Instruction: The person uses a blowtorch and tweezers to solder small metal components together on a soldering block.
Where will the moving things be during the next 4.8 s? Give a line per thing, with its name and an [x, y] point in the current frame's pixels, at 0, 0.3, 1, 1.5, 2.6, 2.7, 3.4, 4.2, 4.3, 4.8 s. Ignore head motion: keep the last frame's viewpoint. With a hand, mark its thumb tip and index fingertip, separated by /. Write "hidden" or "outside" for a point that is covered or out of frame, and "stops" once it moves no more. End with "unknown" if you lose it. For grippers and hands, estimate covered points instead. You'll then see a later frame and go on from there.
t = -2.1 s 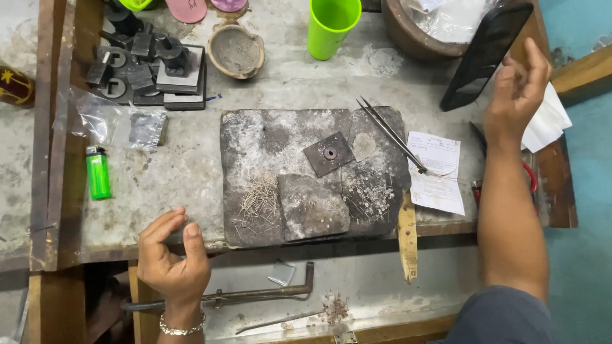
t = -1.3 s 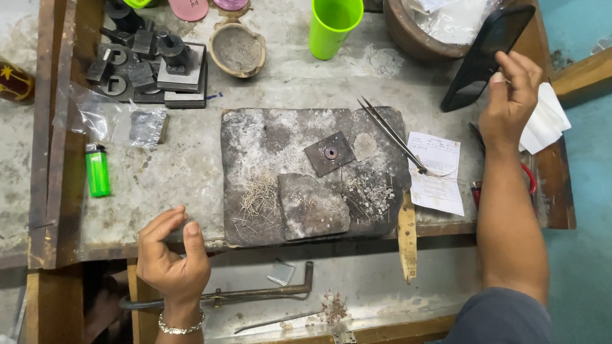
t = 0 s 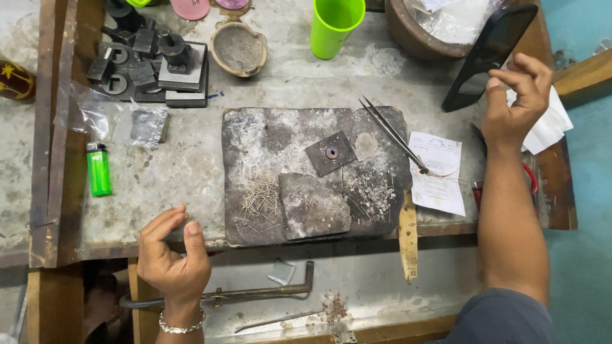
right hand: [496, 79]/[493, 71] [492, 80]/[487, 70] [498, 80]/[493, 69] [472, 96]/[502, 71] [470, 100]/[485, 78] [469, 100]/[486, 78] [477, 94]/[486, 78] [495, 81]/[510, 44] [492, 81]/[499, 47] [489, 85]/[529, 52]

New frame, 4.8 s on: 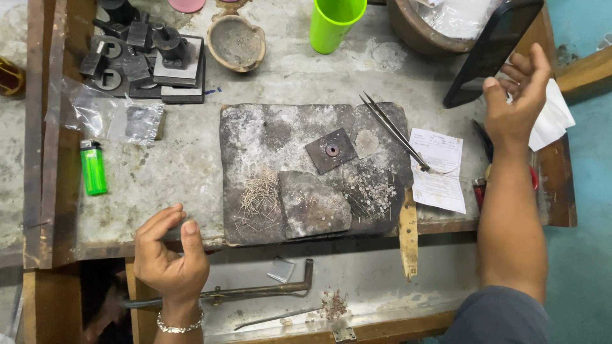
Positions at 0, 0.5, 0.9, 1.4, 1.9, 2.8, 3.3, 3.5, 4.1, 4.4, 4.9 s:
right hand: [492, 81]/[533, 47] [498, 74]/[514, 56] [500, 67]/[517, 61] [515, 68]/[526, 61] [488, 82]/[503, 71] [473, 95]/[491, 74] [481, 87]/[492, 74] [484, 83]/[490, 75] [489, 81]/[489, 77] [488, 81]/[490, 77] [480, 76]/[488, 72]

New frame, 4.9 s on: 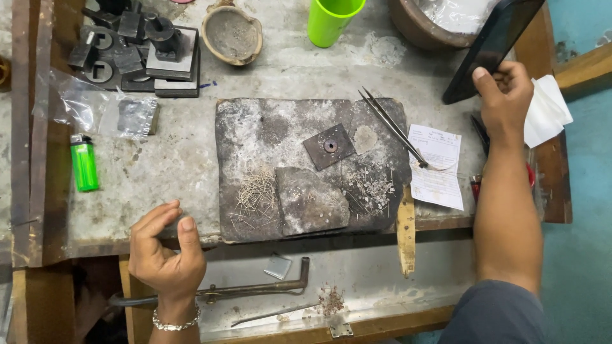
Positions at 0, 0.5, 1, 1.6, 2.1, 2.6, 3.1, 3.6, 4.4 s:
right hand: [479, 71]/[487, 67] [485, 65]/[488, 75] [495, 66]/[490, 72] [479, 72]/[484, 68] [487, 65]/[485, 79] [494, 67]/[486, 76] [474, 76]/[487, 73] [482, 72]/[487, 76] [485, 69]/[487, 76]

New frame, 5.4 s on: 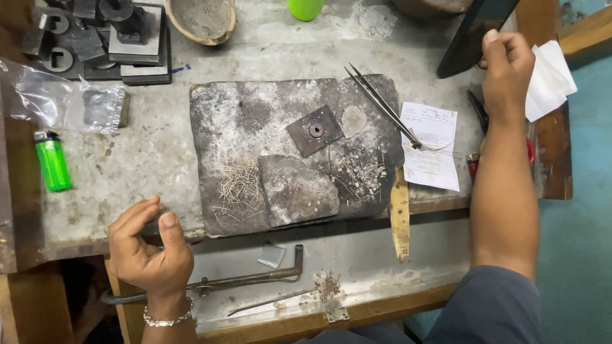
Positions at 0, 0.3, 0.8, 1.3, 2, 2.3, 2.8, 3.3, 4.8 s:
right hand: [491, 36]/[486, 46] [482, 40]/[483, 45] [479, 42]/[484, 45] [492, 31]/[487, 49] [481, 47]/[486, 41] [468, 52]/[484, 41] [482, 46]/[486, 44] [478, 42]/[486, 43] [488, 50]/[489, 43]

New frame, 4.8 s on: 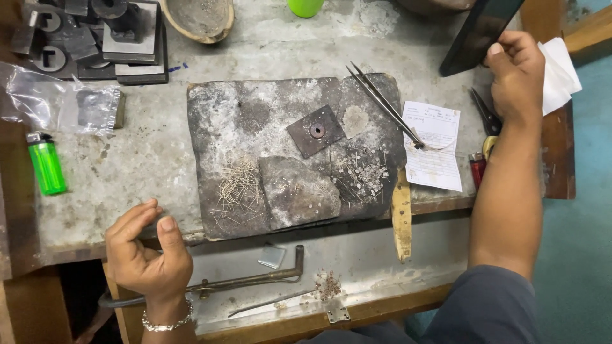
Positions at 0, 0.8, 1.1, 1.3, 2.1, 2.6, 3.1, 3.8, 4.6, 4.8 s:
right hand: [492, 48]/[493, 40] [492, 45]/[496, 38] [496, 42]/[494, 42] [484, 50]/[491, 36] [475, 58]/[491, 37] [468, 67]/[491, 41] [493, 29]/outside [494, 36]/outside [465, 71]/[488, 34] [468, 70]/[489, 35]

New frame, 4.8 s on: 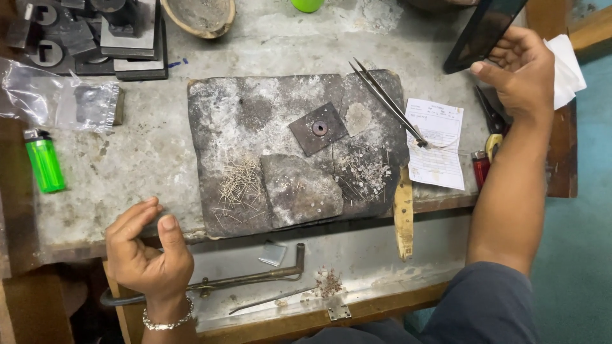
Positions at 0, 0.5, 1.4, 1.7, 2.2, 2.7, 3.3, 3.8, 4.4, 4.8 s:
brass blowtorch: [242, 277] [242, 277] [242, 277] [242, 277] [242, 277] [238, 284] [243, 291] [226, 299] [216, 286] [223, 285]
red lighter: [480, 167] [480, 167] [480, 167] [480, 167] [480, 167] [475, 168] [537, 184] [442, 207] [352, 259] [331, 240]
left hand: [165, 216]/[154, 210] [166, 216]/[153, 210] [166, 217]/[153, 211] [159, 218]/[148, 212] [156, 273]/[155, 265] [198, 297]/[179, 283] [207, 314]/[188, 298] outside/[136, 305] outside/[138, 289] outside/[136, 290]
right hand: [471, 67]/[493, 30] [474, 62]/[494, 32] [485, 48]/[495, 30] [539, 27]/[524, 19] [487, 156]/[502, 134] [472, 188]/[491, 176] [529, 199]/[588, 199] [446, 245]/[474, 213] [346, 305]/[346, 282] [315, 280]/[331, 261]

